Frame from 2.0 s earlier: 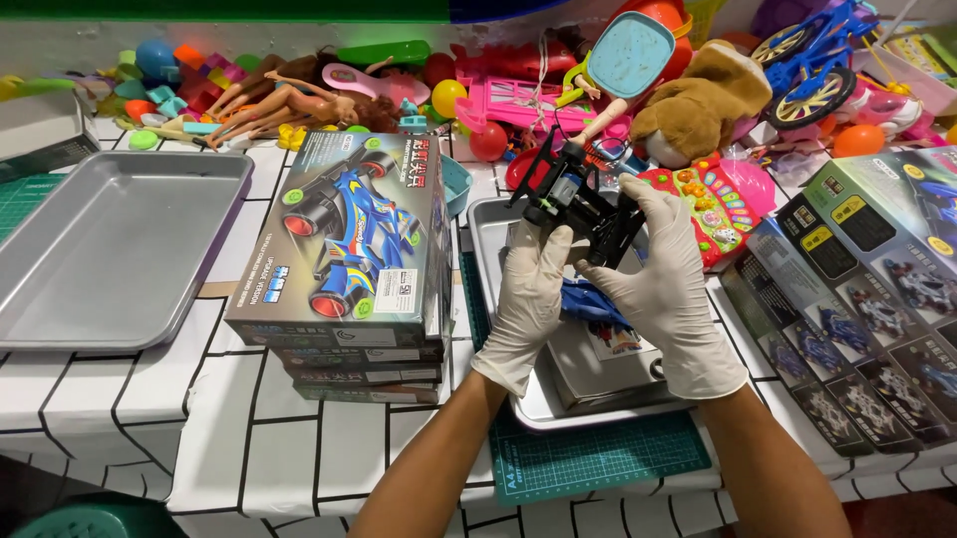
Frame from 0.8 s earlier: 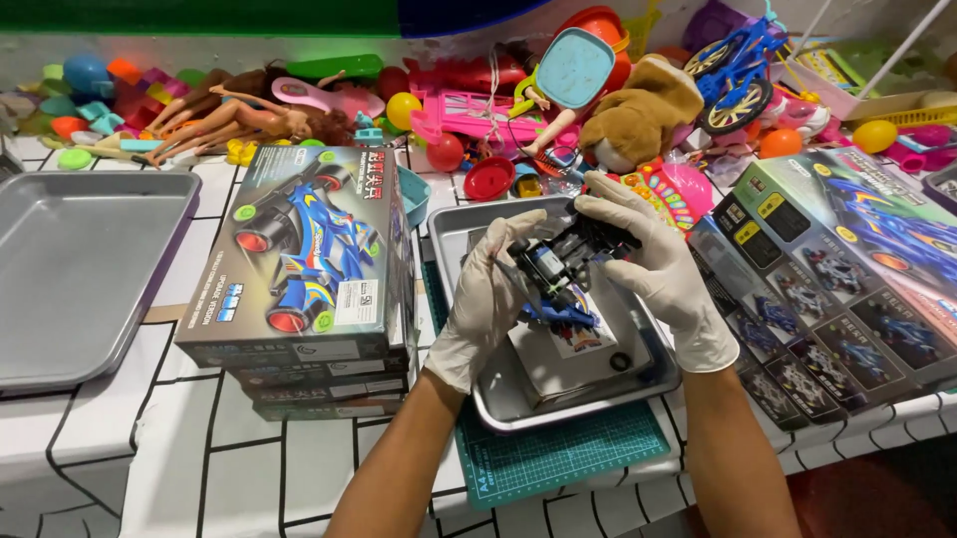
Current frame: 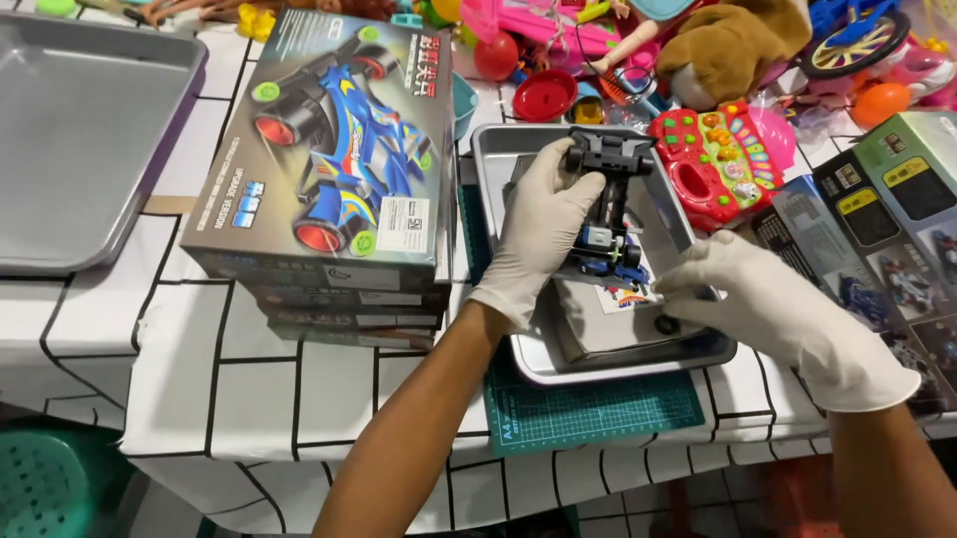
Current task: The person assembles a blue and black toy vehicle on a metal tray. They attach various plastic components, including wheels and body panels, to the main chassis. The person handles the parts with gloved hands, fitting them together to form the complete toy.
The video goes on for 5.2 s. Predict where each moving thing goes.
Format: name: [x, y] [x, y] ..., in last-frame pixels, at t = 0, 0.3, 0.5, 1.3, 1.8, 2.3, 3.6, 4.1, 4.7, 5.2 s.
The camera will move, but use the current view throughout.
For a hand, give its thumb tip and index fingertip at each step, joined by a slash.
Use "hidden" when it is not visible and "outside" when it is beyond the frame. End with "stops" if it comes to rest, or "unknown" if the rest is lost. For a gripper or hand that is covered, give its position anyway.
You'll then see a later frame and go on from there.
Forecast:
black toy car chassis: [607, 202] [605, 205] [602, 201] [605, 210] [610, 215] [617, 207] [603, 194] [611, 187] [623, 182] [675, 153]
small black toy wheel: [667, 324] [660, 308] [665, 300] [648, 165] [647, 166] [649, 160] [626, 149] hidden hidden hidden
left hand: [598, 176]/[581, 139] [594, 163]/[587, 148] [593, 157]/[586, 153] [595, 164]/[585, 171] [611, 176]/[591, 161] [619, 172]/[602, 155] [601, 169]/[588, 157] [602, 166]/[592, 155] [636, 189]/[620, 153] [664, 210]/[639, 140]
right hand: [669, 318]/[654, 296] [660, 323]/[644, 300] [662, 318]/[658, 310] [649, 184]/[669, 152] [638, 178]/[656, 152] [640, 178]/[657, 148] [626, 182]/[671, 112] [588, 224]/[630, 133] [612, 200]/[632, 132] [626, 175]/[695, 112]

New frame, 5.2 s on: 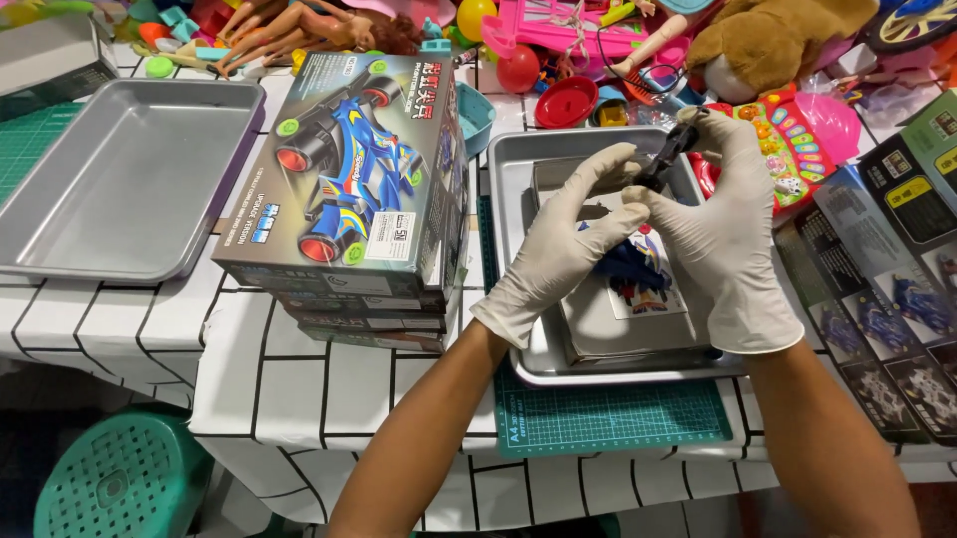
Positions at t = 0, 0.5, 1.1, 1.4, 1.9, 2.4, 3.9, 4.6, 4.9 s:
black toy car chassis: [668, 154] [656, 169] [629, 186] [641, 191] [623, 198] [629, 200] [571, 176] [567, 169] [566, 169]
blue toy car body shell: [630, 267] [630, 267] [630, 267] [630, 267] [630, 267] [630, 267] [613, 270] [613, 290] [611, 296]
left hand: [653, 212]/[631, 143] [649, 243]/[651, 153] [609, 217]/[634, 174] [622, 206]/[637, 170] [607, 192]/[620, 174] [618, 209]/[625, 215] [553, 180]/[523, 144] [548, 174]/[511, 121] [545, 172]/[509, 118]
right hand: [621, 178]/[691, 110] [614, 194]/[681, 119] [663, 163]/[666, 123] [681, 148]/[681, 137] [653, 164]/[678, 143] [646, 187]/[647, 164] [614, 262]/[616, 245] [621, 251]/[611, 224] [615, 251]/[633, 251]

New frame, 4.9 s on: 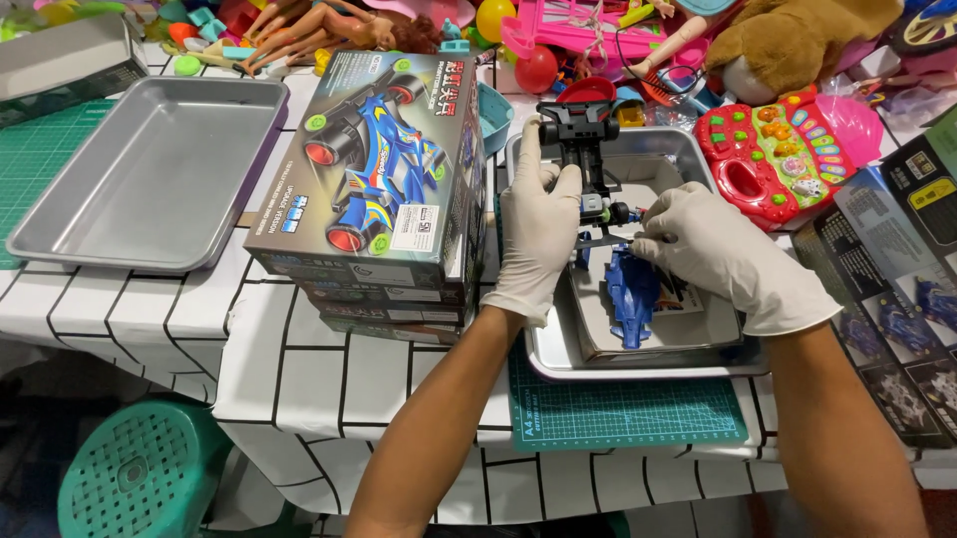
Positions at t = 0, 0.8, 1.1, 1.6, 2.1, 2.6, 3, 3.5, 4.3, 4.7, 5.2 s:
black toy car chassis: [586, 167] [579, 165] [578, 163] [579, 164] [588, 173] [567, 164] [577, 163] [634, 242] [633, 269] stops
blue toy car body shell: [632, 293] [656, 208] [654, 226] [635, 265] [621, 273] [624, 277] [707, 173] [734, 137] [727, 187] [663, 177] [637, 203]
left hand: [566, 171]/[531, 117] [566, 167]/[527, 121] [564, 167]/[525, 119] [565, 171]/[529, 121] [574, 187]/[540, 136] [556, 179]/[510, 133] [567, 176]/[521, 121] [637, 248]/[602, 172] [718, 195]/[712, 130] [662, 184]/[646, 143] [633, 214]/[628, 183]
right hand: [633, 250]/[651, 251] [681, 183]/[703, 184] [680, 191]/[694, 193] [647, 209]/[633, 206] [645, 233]/[646, 219] [640, 252]/[631, 239] [737, 166]/[751, 149] [766, 133]/[774, 126] [677, 183]/[679, 172] [675, 180]/[681, 163] [674, 185]/[681, 157]

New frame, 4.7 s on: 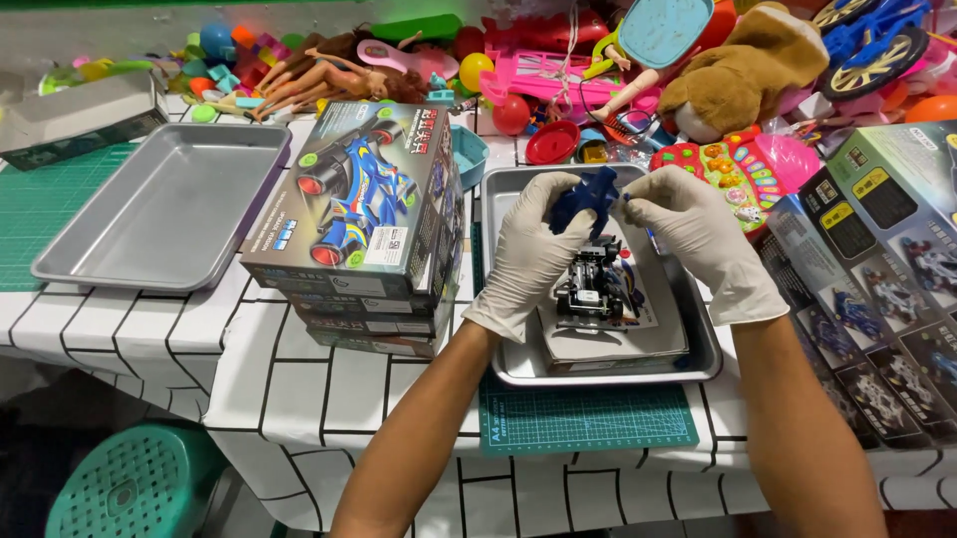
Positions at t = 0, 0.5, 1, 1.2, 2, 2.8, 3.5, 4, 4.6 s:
blue toy car body shell: [585, 200] [585, 220] stops
left hand: [601, 209]/[586, 175] [585, 236]/[578, 210] [588, 238]/[583, 212] [583, 230]/[579, 206] [591, 242]/[588, 213] [591, 240]/[589, 213] [590, 239]/[588, 195] [591, 234]/[601, 180] [603, 236]/[607, 180]
right hand: [621, 207]/[626, 193] [615, 210]/[619, 187] [615, 215]/[620, 188] [623, 205]/[628, 182] [609, 207]/[615, 180] [602, 214]/[610, 184] [614, 212]/[612, 183] [610, 211]/[613, 173] [615, 208]/[616, 182]

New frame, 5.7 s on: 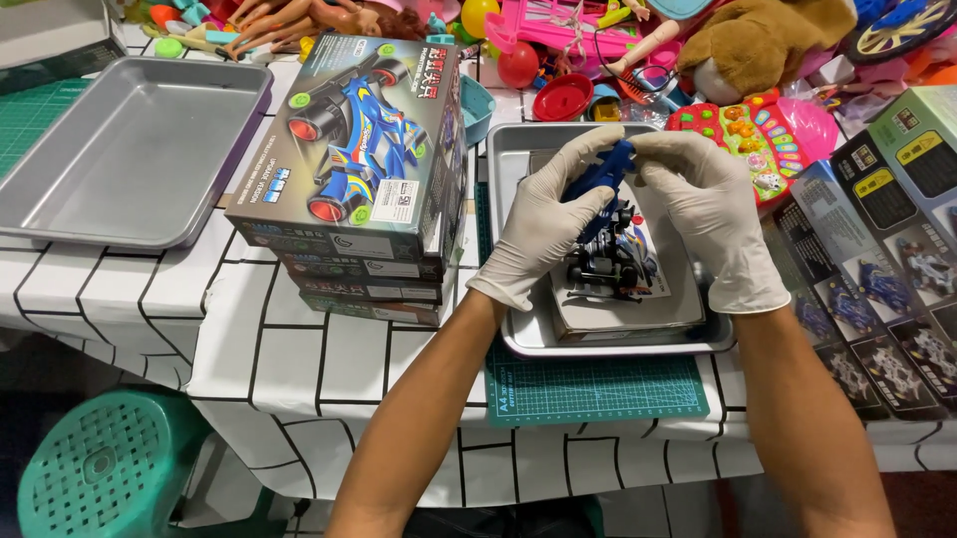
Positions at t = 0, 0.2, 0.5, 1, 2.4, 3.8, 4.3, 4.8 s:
black toy car chassis: [603, 256] [603, 256] [603, 256] [603, 256] [603, 256] [604, 238] [585, 206] [579, 209]
blue toy car body shell: [601, 173] [600, 169] [603, 174] [606, 181] [616, 178] [673, 139] [631, 162] [614, 181]
left hand: [622, 183]/[623, 120] [618, 177]/[610, 101] [614, 182]/[594, 116] [605, 185]/[590, 117] [592, 155]/[596, 124] [605, 210]/[602, 179] [584, 170]/[571, 138] [558, 136]/[564, 141]
right hand: [636, 162]/[635, 136] [640, 159]/[643, 121] [606, 193]/[618, 161] [590, 220]/[605, 148] [600, 205]/[608, 144] [653, 169]/[671, 109] [619, 194]/[630, 126] [602, 212]/[604, 154]

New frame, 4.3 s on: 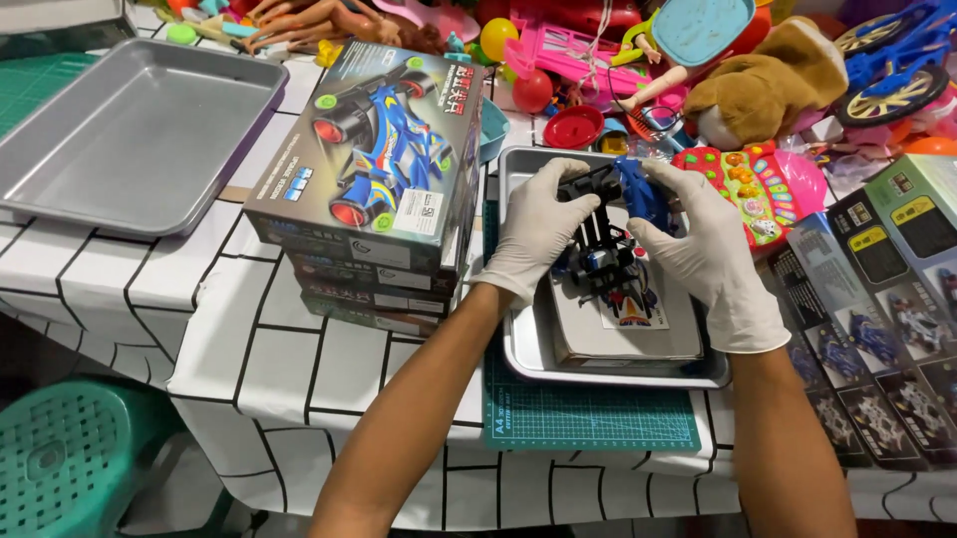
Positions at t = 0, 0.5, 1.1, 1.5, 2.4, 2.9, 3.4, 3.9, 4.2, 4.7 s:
blue toy car body shell: [644, 196] [626, 212] [622, 211] [622, 211] [623, 215] [605, 217] [605, 213] [599, 212] stops
left hand: [597, 198]/[587, 166] [576, 163]/[579, 168] [580, 179]/[586, 170] [595, 178]/[598, 164] [617, 183]/[607, 146] [583, 178]/[585, 153] [569, 170]/[581, 150] [558, 167]/[577, 150] stops
right hand: [629, 225]/[646, 161] [612, 241]/[618, 185] [616, 239]/[624, 185] [610, 238]/[626, 187] [607, 246]/[628, 190] [622, 236]/[613, 188] [621, 237]/[613, 184] [621, 256]/[610, 186] [615, 266]/[609, 188] [611, 264]/[604, 190]

